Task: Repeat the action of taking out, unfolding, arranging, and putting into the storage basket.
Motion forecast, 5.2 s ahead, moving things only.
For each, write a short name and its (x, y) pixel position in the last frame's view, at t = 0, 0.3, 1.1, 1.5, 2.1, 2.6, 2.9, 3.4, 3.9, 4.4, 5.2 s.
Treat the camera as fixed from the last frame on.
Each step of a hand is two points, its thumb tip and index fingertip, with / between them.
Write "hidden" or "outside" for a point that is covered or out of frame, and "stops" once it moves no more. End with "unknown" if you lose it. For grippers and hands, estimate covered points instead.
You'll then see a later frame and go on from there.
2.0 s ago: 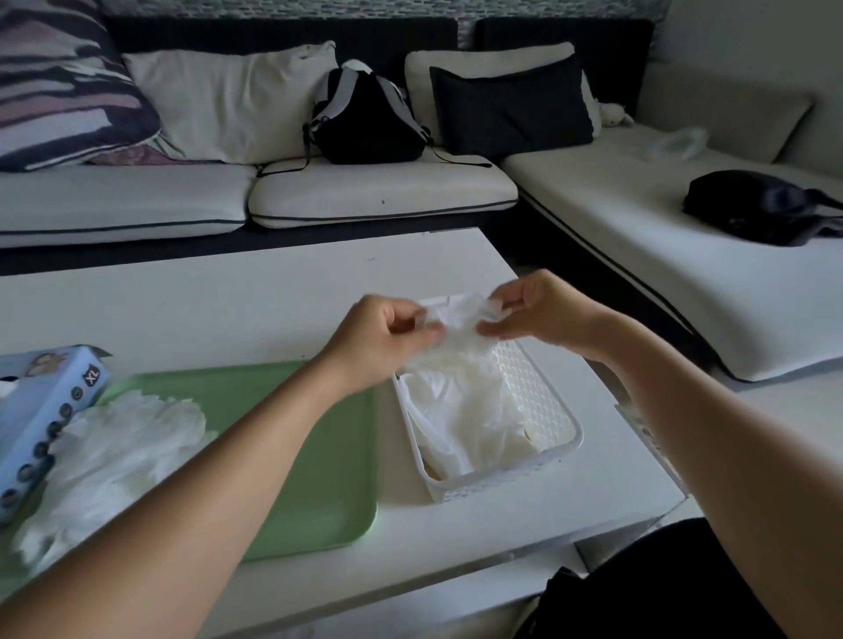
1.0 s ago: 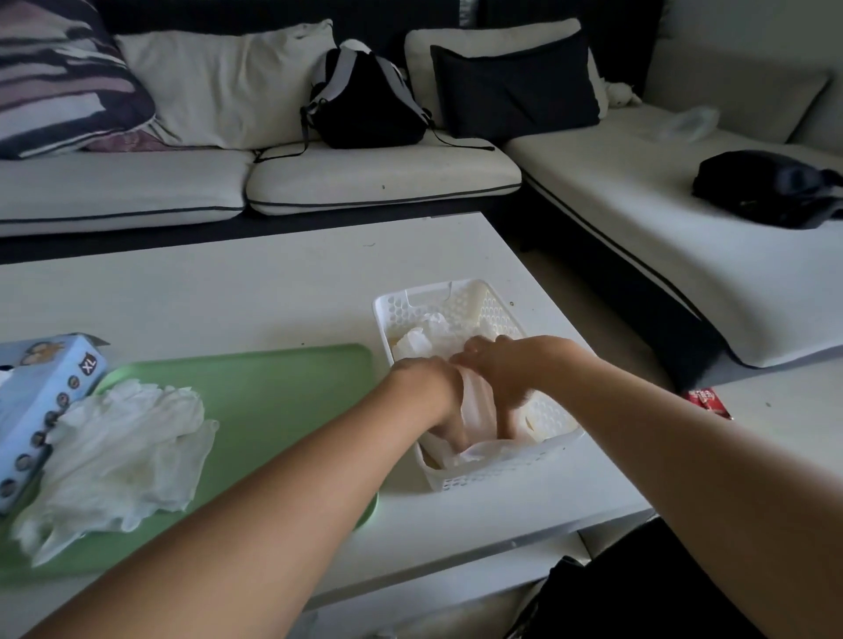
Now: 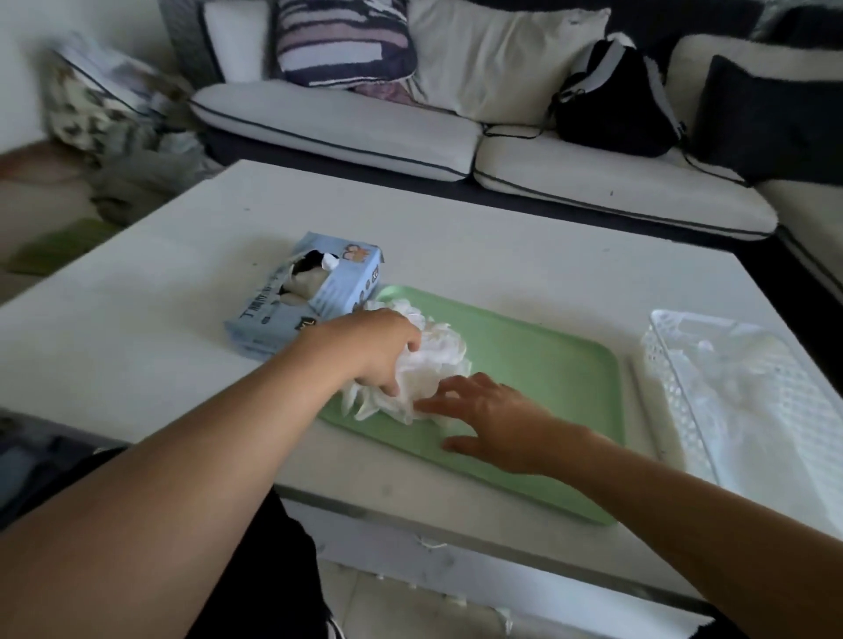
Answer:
white disposable glove: (424, 366) (420, 376) (429, 351) (492, 288) (555, 305) (564, 325) (564, 341) (583, 336) (565, 343) (575, 353) (561, 385)
left hand: (396, 393)/(415, 343) (403, 390)/(407, 353) (421, 316)/(429, 318) (466, 225)/(478, 232) (538, 238)/(498, 234) (570, 281)/(575, 300) (562, 261)/(566, 293) (591, 243)/(600, 276) (577, 294)/(599, 290) (581, 294)/(553, 317) (528, 417)/(522, 410)
right hand: (441, 441)/(416, 396) (452, 405)/(440, 369) (452, 429)/(433, 387) (462, 388)/(458, 359) (598, 275)/(612, 238) (605, 292)/(602, 301) (623, 271)/(594, 291) (599, 280)/(578, 284) (628, 280)/(612, 271) (602, 321)/(574, 319) (570, 429)/(558, 418)

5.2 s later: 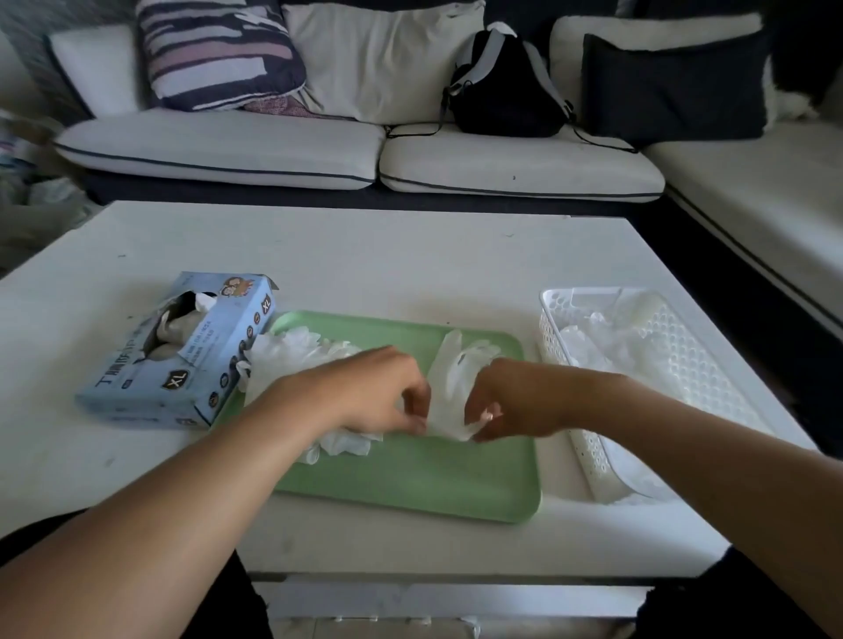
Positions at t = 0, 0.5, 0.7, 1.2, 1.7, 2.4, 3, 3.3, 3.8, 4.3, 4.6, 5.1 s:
white disposable glove: (457, 389) (458, 443) (460, 433) (457, 433) (459, 432) (463, 425) (461, 425) (462, 427) (458, 426) (441, 435) stops
left hand: (426, 430)/(421, 424) (443, 466)/(442, 417) (449, 488)/(435, 413) (450, 488)/(440, 397) (461, 480)/(440, 400) (457, 467)/(453, 380) (456, 461)/(445, 379) (443, 479)/(438, 394) (439, 464)/(449, 383) (312, 431)/(321, 361) (313, 444)/(309, 371) (349, 427)/(314, 368)
right hand: (471, 432)/(461, 423) (462, 404)/(459, 382) (463, 385)/(456, 337) (450, 374)/(444, 345) (488, 359)/(494, 349) (453, 351)/(441, 347) (500, 356)/(494, 342) (502, 380)/(501, 357) (489, 349)/(472, 340) (386, 421)/(360, 393) (352, 450)/(335, 412) (361, 458)/(343, 429)

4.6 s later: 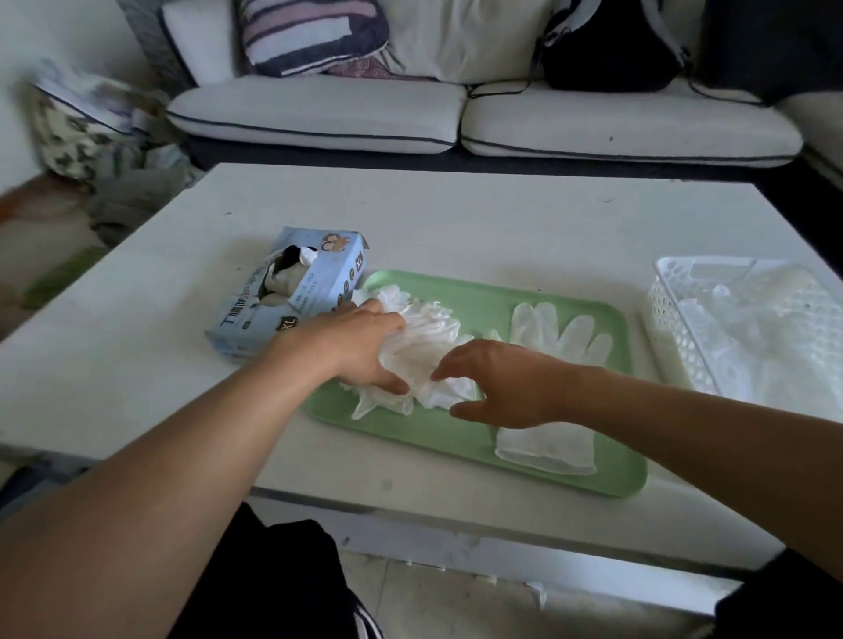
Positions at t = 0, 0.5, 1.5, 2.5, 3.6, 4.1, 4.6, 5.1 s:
white disposable glove: (421, 356) (421, 356) (479, 256) (589, 277) (550, 354) (558, 318) (548, 369) (533, 380)
left hand: (409, 396)/(403, 327) (442, 383)/(406, 325) (409, 364)/(394, 323) (574, 174)/(537, 206) (548, 261)/(549, 292) (549, 325)/(549, 330) (528, 423)/(535, 423) (499, 375)/(482, 335)
right hand: (448, 405)/(429, 368) (457, 413)/(438, 385) (548, 201)/(510, 192) (606, 190)/(623, 207) (593, 296)/(583, 300) (583, 335)/(590, 326) (575, 438)/(569, 427) (539, 454)/(551, 441)

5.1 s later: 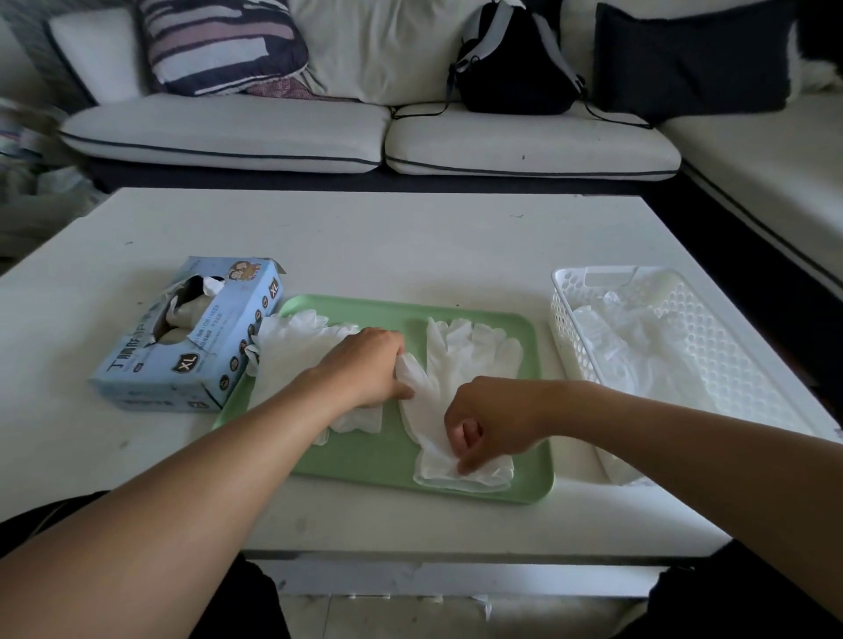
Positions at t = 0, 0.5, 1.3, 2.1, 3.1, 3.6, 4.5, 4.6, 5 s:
white disposable glove: hidden hidden hidden (474, 408) (527, 344) (770, 273) (738, 313) (759, 314) (719, 237)
white disposable glove: (450, 395) (455, 406) (473, 402) (468, 395) (512, 342) (734, 275) (714, 312) (736, 313) (706, 238)
left hand: (417, 394)/(400, 355) (436, 379)/(429, 336) (455, 446)/(457, 366) (479, 500)/(441, 456) (518, 267)/(497, 276) (690, 188)/(705, 193) (676, 290)/(678, 296) (689, 238)/(700, 245) (693, 167)/(688, 175)
right hand: (454, 470)/(465, 456) (471, 407)/(488, 403) (493, 352)/(504, 336) (488, 481)/(493, 477) (532, 276)/(511, 280) (774, 163)/(748, 190) (777, 273)/(761, 269) (798, 227)/(771, 235) (783, 149)/(765, 177)

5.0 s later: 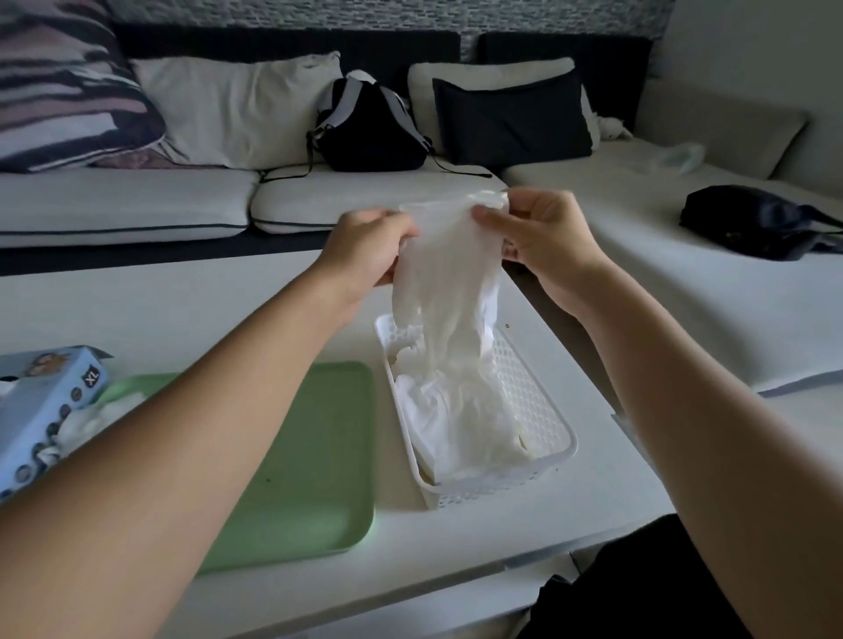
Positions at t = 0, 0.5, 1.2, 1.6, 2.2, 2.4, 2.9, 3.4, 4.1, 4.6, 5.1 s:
white disposable glove: (448, 283) (462, 372) (465, 403) (459, 404) (462, 413) (456, 415) hidden hidden hidden hidden hidden
white disposable glove: (448, 283) (462, 372) (465, 403) (459, 404) (462, 414) (455, 417) (378, 446) stops
white disposable glove: hidden hidden hidden hidden hidden hidden hidden (138, 471) (138, 471) (147, 437) (215, 372)
left hand: (416, 231)/(414, 237) (444, 411)/(445, 411) (440, 396)/(424, 410) (453, 433)/(419, 396) (455, 434)/(425, 400) (422, 390)/(426, 394) (372, 377)/(372, 389) (114, 513)/(131, 448) (133, 486)/(137, 448) (115, 488)/(121, 447) (165, 463)/(163, 394)
right hand: (473, 213)/(482, 231) (500, 409)/(495, 400) (493, 433)/(489, 439) (483, 454)/(463, 370) (485, 471)/(446, 360) (473, 454)/(431, 361) (382, 414)/(377, 377) (184, 539)/(143, 492) (204, 512)/(174, 481) (211, 413)/(203, 414) (216, 302)/(207, 294)

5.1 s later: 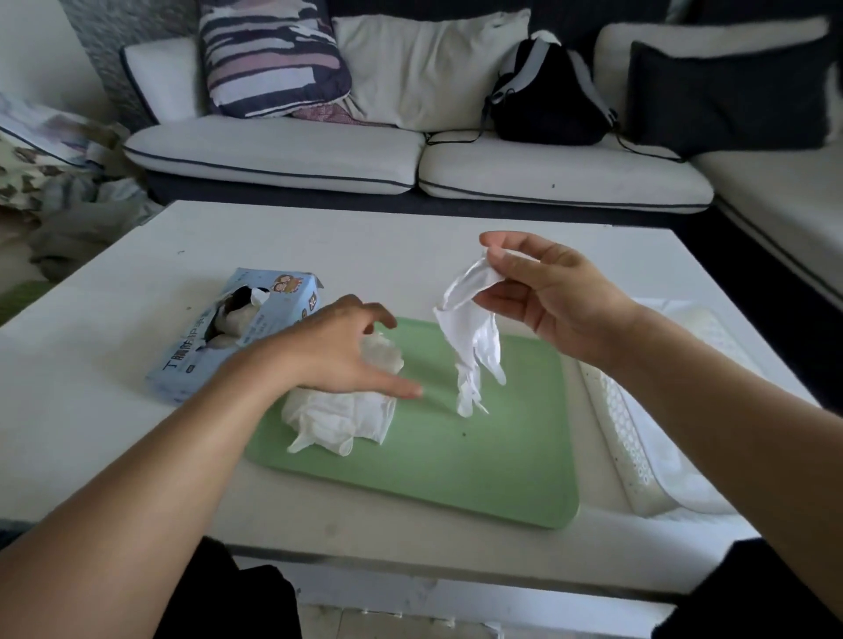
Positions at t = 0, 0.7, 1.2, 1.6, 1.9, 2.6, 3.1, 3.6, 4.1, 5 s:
white disposable glove: (470, 323) (487, 336) (476, 334) (482, 358) (470, 359) (485, 411) (489, 436) (491, 425) (487, 428) (477, 451)
left hand: (420, 396)/(399, 331) (487, 270)/(476, 294) (441, 232)/(498, 287) (473, 287)/(486, 288) (460, 284)/(442, 313) (458, 469)/(461, 454) (467, 455)/(462, 458) (487, 473)/(463, 399) (468, 496)/(465, 380) (337, 430)/(352, 349)
right hand: (490, 255)/(480, 246) (495, 290)/(495, 301) (494, 299)/(483, 273) (505, 306)/(485, 306) (497, 311)/(494, 316) (506, 484)/(486, 456) (495, 363)/(486, 360) (483, 345)/(492, 345) (547, 384)/(551, 379) (396, 435)/(374, 402)

